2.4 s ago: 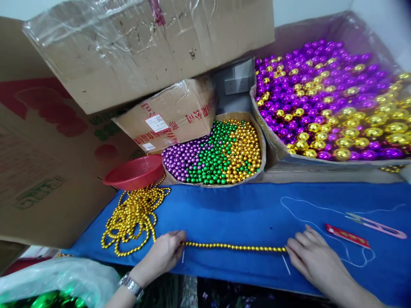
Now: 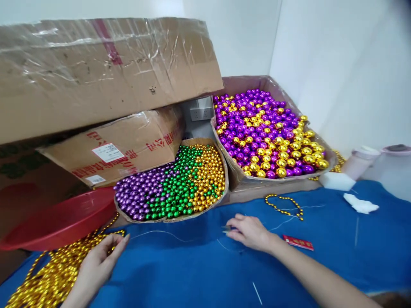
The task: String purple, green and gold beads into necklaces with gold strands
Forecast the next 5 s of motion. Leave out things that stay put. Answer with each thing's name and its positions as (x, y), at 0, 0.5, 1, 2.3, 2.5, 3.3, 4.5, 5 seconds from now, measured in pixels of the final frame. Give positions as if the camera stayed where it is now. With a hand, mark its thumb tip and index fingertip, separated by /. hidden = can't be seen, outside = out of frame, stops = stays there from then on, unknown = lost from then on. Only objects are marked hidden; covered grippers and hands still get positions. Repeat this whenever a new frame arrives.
short gold bead strand on white thread: (284, 201) (284, 201) (275, 206) (277, 206) (274, 207) (276, 214) stops
pink thread snips: (231, 229) (253, 248) outside (360, 262) (369, 271) stops
long beading needle: (356, 232) (356, 232) (356, 232) (356, 232) (356, 232) (302, 243) stops
left hand: (132, 237)/(127, 245) (170, 237)/(168, 232) (332, 290)/(328, 299) (329, 243)/(325, 251) (313, 229)/(305, 237) (298, 233)/(294, 240) stops
right hand: (230, 238)/(231, 229) (258, 261)/(253, 256) outside (362, 254)/(354, 241) (360, 236)/(355, 229) (325, 249)/(317, 250) stops

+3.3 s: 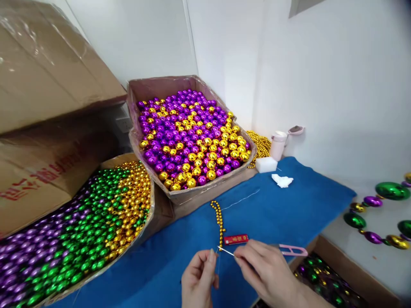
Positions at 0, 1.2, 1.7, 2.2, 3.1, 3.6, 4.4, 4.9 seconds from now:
short gold bead strand on white thread: (219, 221) (219, 221) (219, 220) (219, 221) (219, 221) (219, 221) (206, 194) (221, 202)
long beading needle: (231, 253) (230, 255) (230, 255) (229, 255) (226, 259) (221, 266) (228, 71) (202, 105)
left hand: (216, 252)/(217, 259) (217, 253)/(218, 260) (216, 253)/(216, 260) (214, 254)/(217, 259) (211, 250)/(215, 253) (212, 245)/(212, 255) (128, 86)/(134, 99) (152, 208)/(152, 213)
right hand: (241, 259)/(236, 263) (240, 258)/(236, 263) (240, 259)/(235, 264) (239, 259)/(234, 263) (236, 263)/(230, 268) (225, 271)/(220, 273) (206, 61)/(200, 79) (194, 110)/(200, 122)

